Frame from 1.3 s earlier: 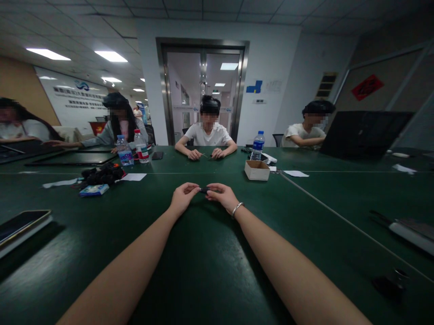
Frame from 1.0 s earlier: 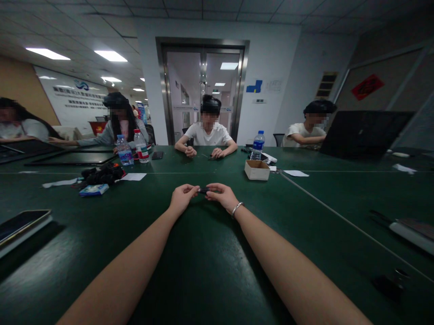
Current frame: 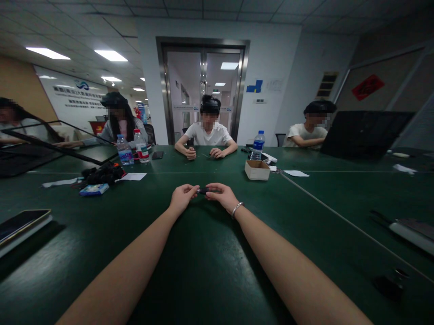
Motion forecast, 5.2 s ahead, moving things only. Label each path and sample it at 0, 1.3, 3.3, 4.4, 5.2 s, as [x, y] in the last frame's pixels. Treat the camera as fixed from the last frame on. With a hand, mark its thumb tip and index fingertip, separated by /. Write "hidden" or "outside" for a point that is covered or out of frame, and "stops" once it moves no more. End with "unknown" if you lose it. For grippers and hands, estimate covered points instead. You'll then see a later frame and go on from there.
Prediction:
left hand: [200, 187]/[198, 191] [199, 188]/[199, 189] [176, 219]/[186, 203] [196, 190]/[196, 201] [199, 194]/[198, 194]

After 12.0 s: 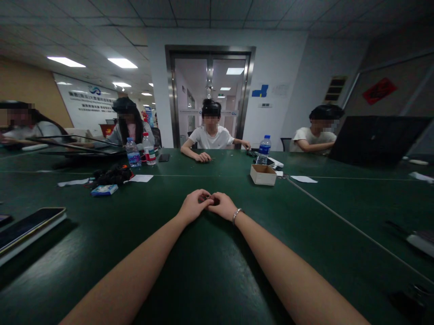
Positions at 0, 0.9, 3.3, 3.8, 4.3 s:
small black bottle with silver top: [209, 200] [209, 199] hidden outside outside

